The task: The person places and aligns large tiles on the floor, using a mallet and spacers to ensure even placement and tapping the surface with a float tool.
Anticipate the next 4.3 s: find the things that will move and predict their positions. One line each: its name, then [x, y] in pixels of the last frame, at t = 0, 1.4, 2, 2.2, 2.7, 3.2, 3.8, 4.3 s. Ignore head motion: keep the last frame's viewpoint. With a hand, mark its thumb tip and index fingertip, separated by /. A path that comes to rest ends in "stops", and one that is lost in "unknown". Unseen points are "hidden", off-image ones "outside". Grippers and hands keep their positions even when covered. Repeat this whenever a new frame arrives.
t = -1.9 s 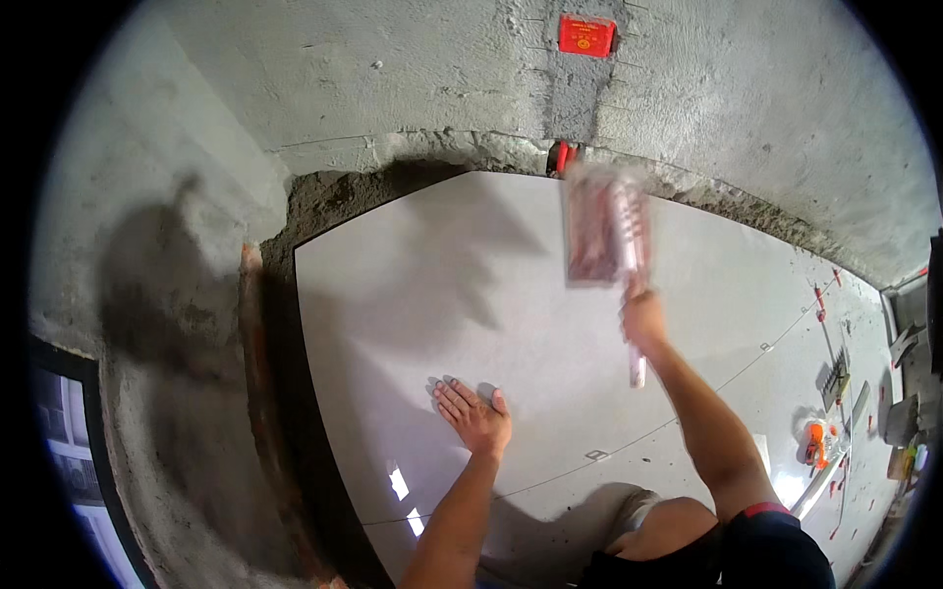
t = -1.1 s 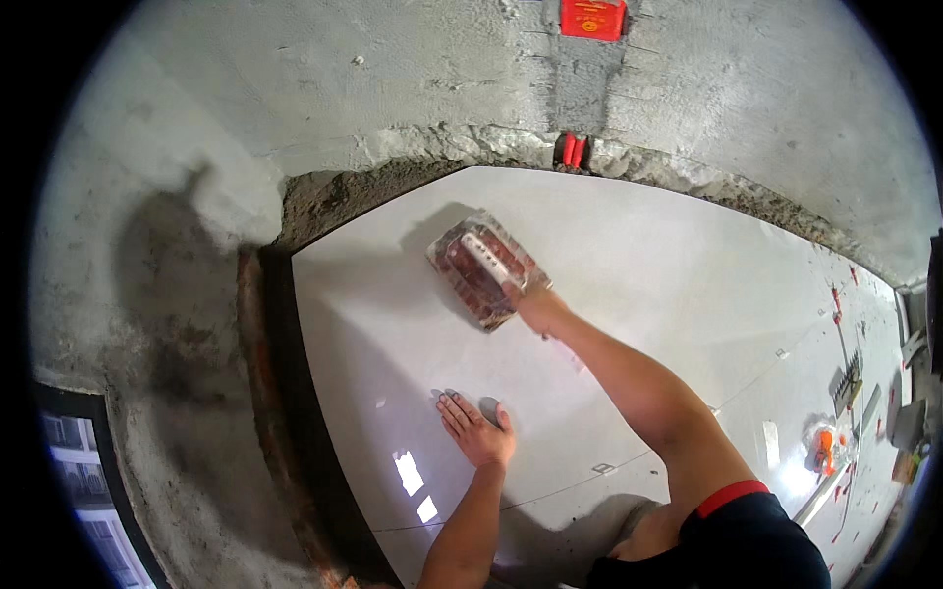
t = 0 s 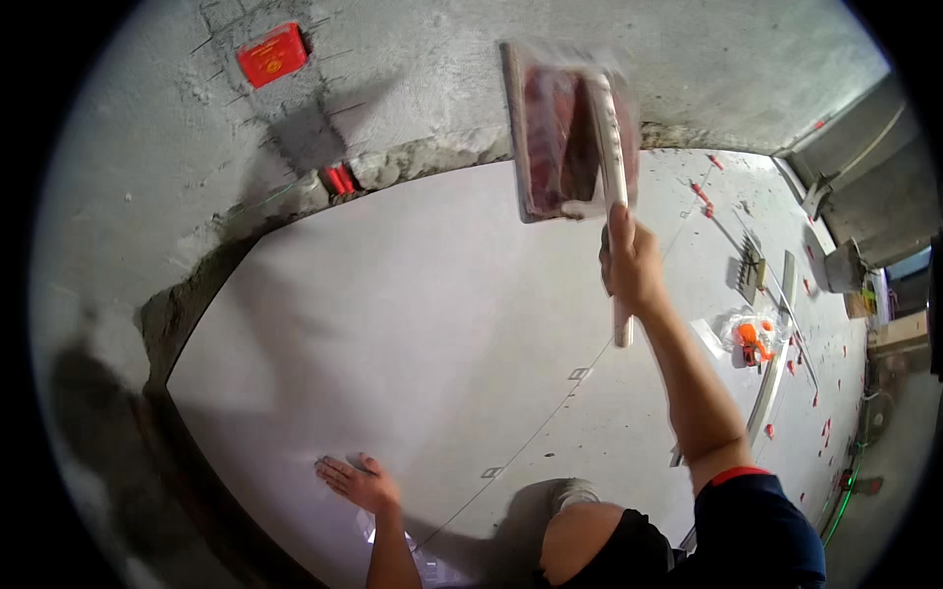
red rubber tile-tapping float with white handle: [581, 144] [379, 320] [592, 236] [610, 191] [613, 181] [625, 184] [669, 185] [668, 172]
left hand: [360, 456]/[324, 459] [365, 449]/[328, 452] [347, 449]/[313, 454] [344, 457]/[309, 463] [392, 428]/[348, 417] [389, 432]/[347, 419] [381, 431]/[343, 421] [381, 431]/[340, 422]
right hand: [606, 214]/[597, 256] [387, 334]/[400, 342] [607, 235]/[601, 262] [635, 197]/[629, 226] [635, 178]/[632, 204] [646, 186]/[643, 208] [688, 214]/[677, 244] [691, 192]/[680, 223]

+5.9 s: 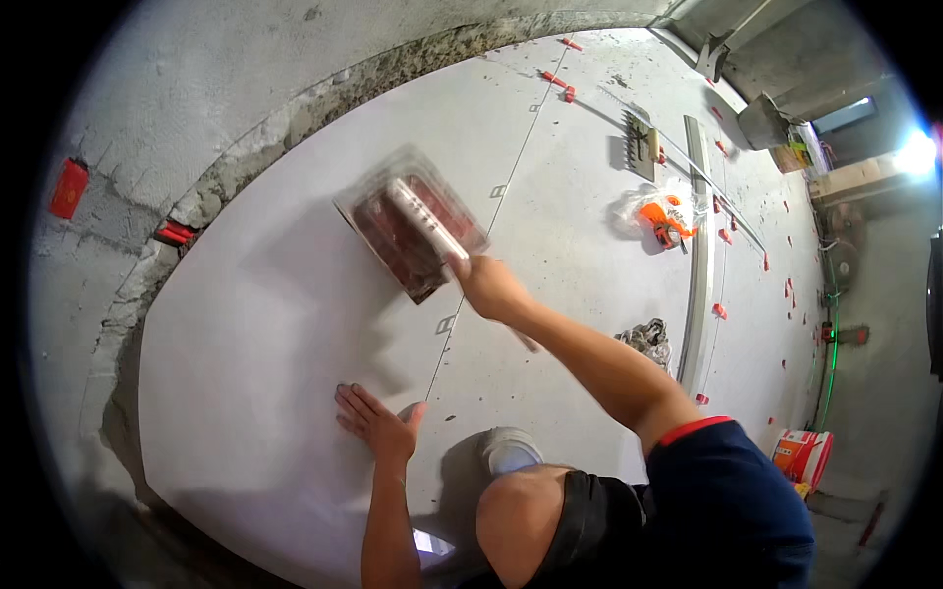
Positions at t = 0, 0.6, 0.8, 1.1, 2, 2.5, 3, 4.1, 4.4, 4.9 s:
red rubber tile-tapping float with white handle: [417, 231] [416, 182] [435, 104] [463, 136] [475, 138] [426, 166] [384, 242] [329, 399] [249, 447] [268, 507]
left hand: [421, 407]/[353, 388] [418, 409]/[348, 389] [418, 410]/[348, 387] [418, 413]/[348, 391] [419, 414]/[348, 392] [423, 412]/[351, 391] [430, 403]/[359, 384] [374, 561]/[328, 566] stops
right hand: [449, 243]/[473, 250] [422, 176]/[432, 211] [476, 121]/[478, 162] [459, 126]/[469, 150] [485, 131]/[488, 161] [438, 161]/[450, 190] [414, 243]/[432, 233] [342, 394]/[380, 373] [291, 445]/[332, 420] [298, 495]/[323, 473]

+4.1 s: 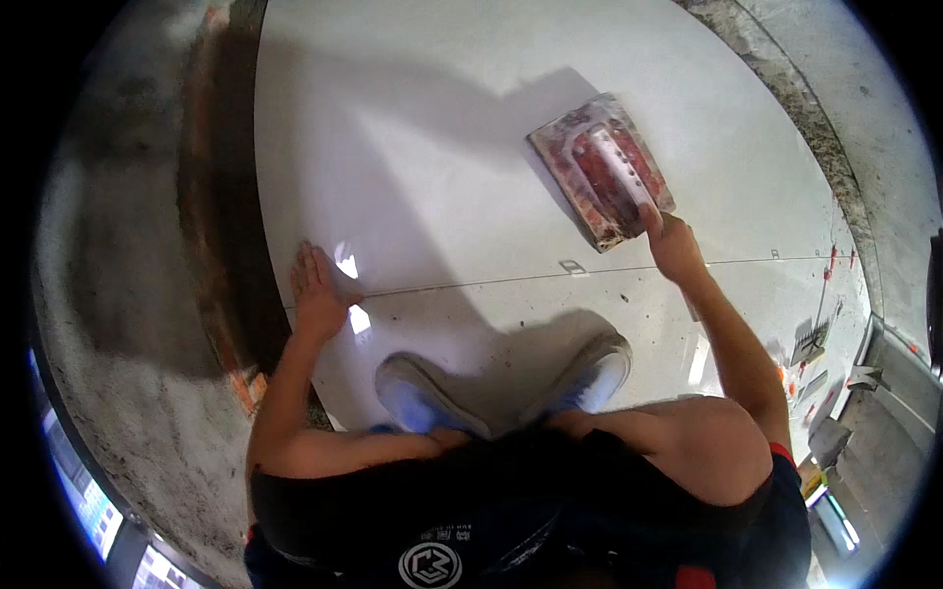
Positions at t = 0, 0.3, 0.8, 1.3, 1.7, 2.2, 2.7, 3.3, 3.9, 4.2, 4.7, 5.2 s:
red rubber tile-tapping float with white handle: [607, 175] [555, 96] [438, 138] [420, 158] [452, 194] [416, 129] [393, 166] [496, 145] [831, 92] [505, 64] [513, 141] [718, 109]
left hand: [354, 294]/[313, 247] [361, 296]/[315, 252] [367, 292]/[318, 250] [372, 290]/[320, 247] [369, 281]/[320, 242] [406, 316]/[365, 293] [419, 321]/[365, 291] [401, 276]/[347, 259] [386, 244]/[335, 234] [376, 240]/[328, 229] [290, 296]/[293, 296] [293, 298]/[288, 310]
right hand: [646, 195]/[656, 221] [664, 173]/[660, 203] [557, 185]/[571, 204] [531, 192]/[558, 205] [501, 206]/[534, 207] [548, 170]/[568, 198] [487, 169]/[520, 199] [554, 153]/[576, 188] [801, 133]/[785, 137] [559, 73]/[575, 112] [557, 165]/[568, 208] [793, 186]/[760, 210]

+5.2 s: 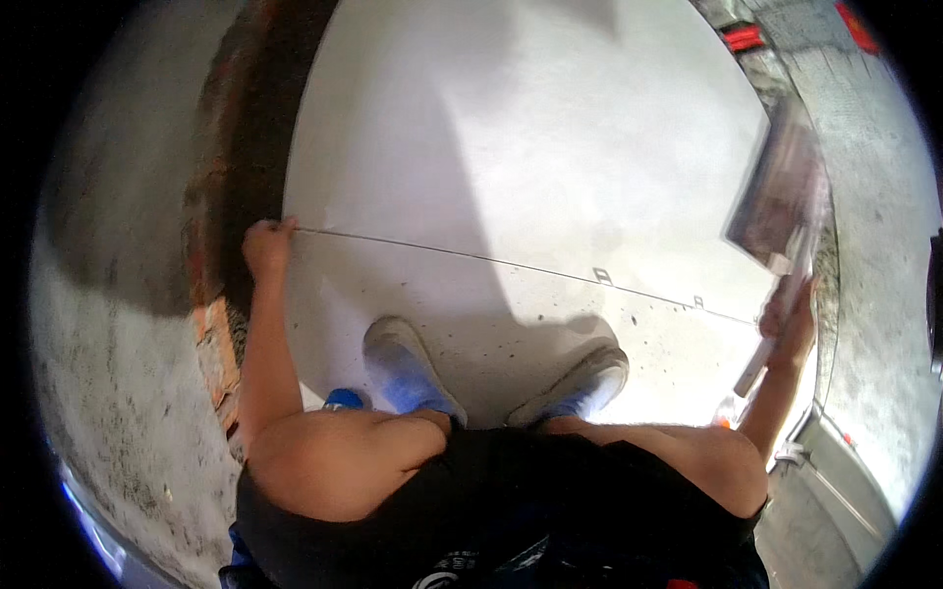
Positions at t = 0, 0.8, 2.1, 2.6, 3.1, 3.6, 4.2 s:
red rubber tile-tapping float with white handle: [778, 199] [600, 152] [585, 166] [774, 264] [656, 165] [733, 265] [737, 253]
left hand: [290, 220]/[278, 231] [384, 227]/[371, 184] [463, 189]/[468, 140] [545, 206]/[507, 167] [534, 202]/[500, 163] [530, 199]/[497, 161] unknown
right hand: [812, 277]/[781, 286] [650, 191]/[627, 223] [657, 229]/[625, 260] [773, 317]/[738, 326] [724, 222]/[684, 241] [768, 299]/[743, 304] [769, 288]/[747, 296]

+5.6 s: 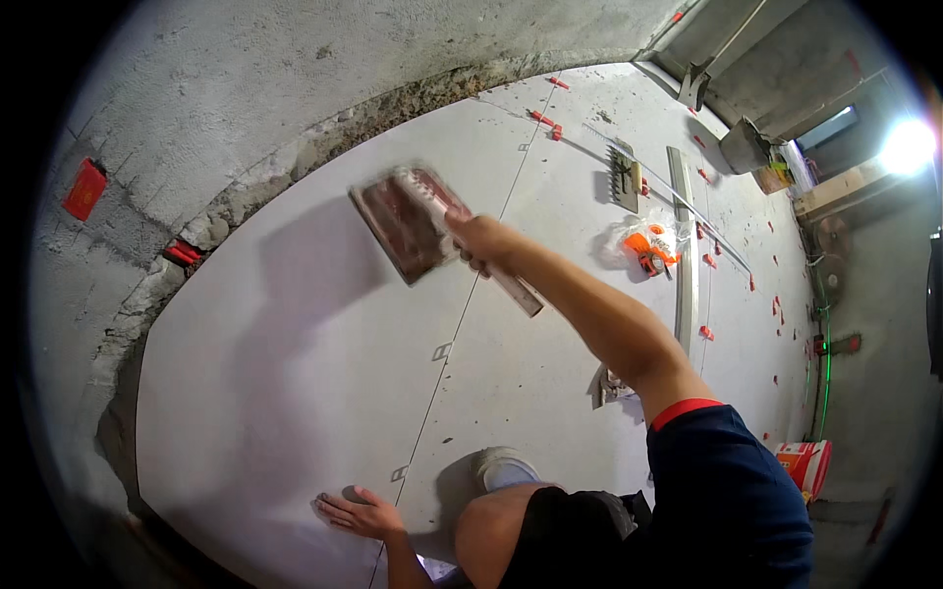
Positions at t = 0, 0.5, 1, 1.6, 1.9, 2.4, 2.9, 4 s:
red rubber tile-tapping float with white handle: [417, 225] [469, 175] [459, 151] [430, 224] [404, 255] [392, 262] [392, 257] [317, 471]
left hand: [354, 488]/[322, 495] [354, 490]/[321, 499] [374, 492]/[336, 499] [397, 492]/[345, 494] [395, 490]/[343, 491] [397, 493]/[342, 493] [331, 525]/[293, 497] [413, 569]/[374, 581]
right hand: [450, 211]/[460, 243] [482, 173]/[487, 197] [503, 160]/[514, 197] [471, 239]/[495, 268] [434, 257]/[451, 277] [493, 203]/[505, 188] [446, 270]/[454, 282] [323, 502]/[340, 473]

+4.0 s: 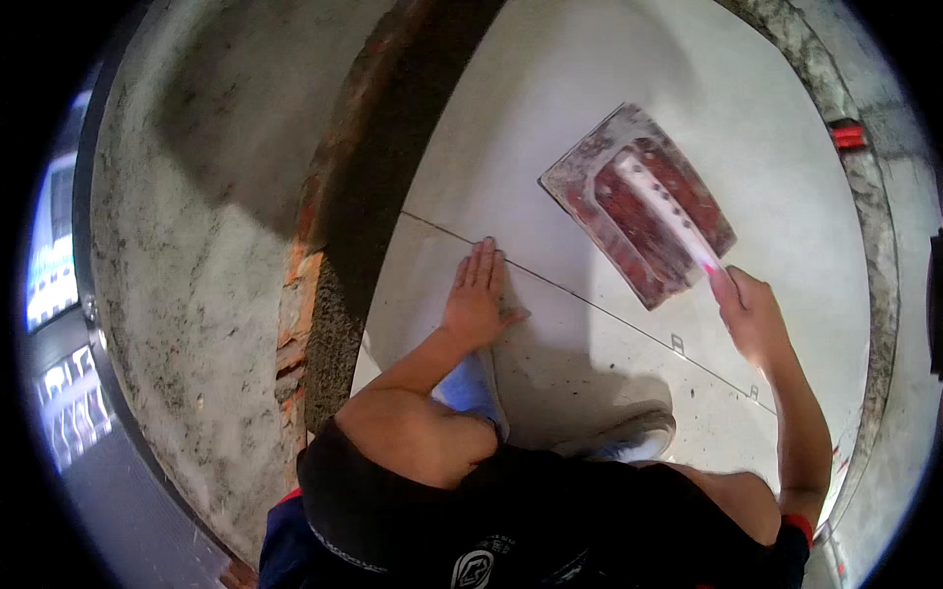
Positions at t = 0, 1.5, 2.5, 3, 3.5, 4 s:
red rubber tile-tapping float with white handle: [642, 208] [618, 171] [749, 227] [740, 253] [717, 253] [716, 270]
blue round-based height gauge with white ruler: hidden [402, 385] [402, 385] [402, 385] [545, 24] outside
left hand: [519, 312]/[494, 252] [416, 257]/[417, 217] [341, 357]/[343, 331] [415, 379]/[389, 352] [555, 51]/[519, 15] outside
right hand: [716, 282]/[727, 302] [656, 218]/[665, 241] [771, 281]/[760, 315] [750, 300]/[738, 334] [727, 306]/[721, 330] [730, 312]/[728, 337]

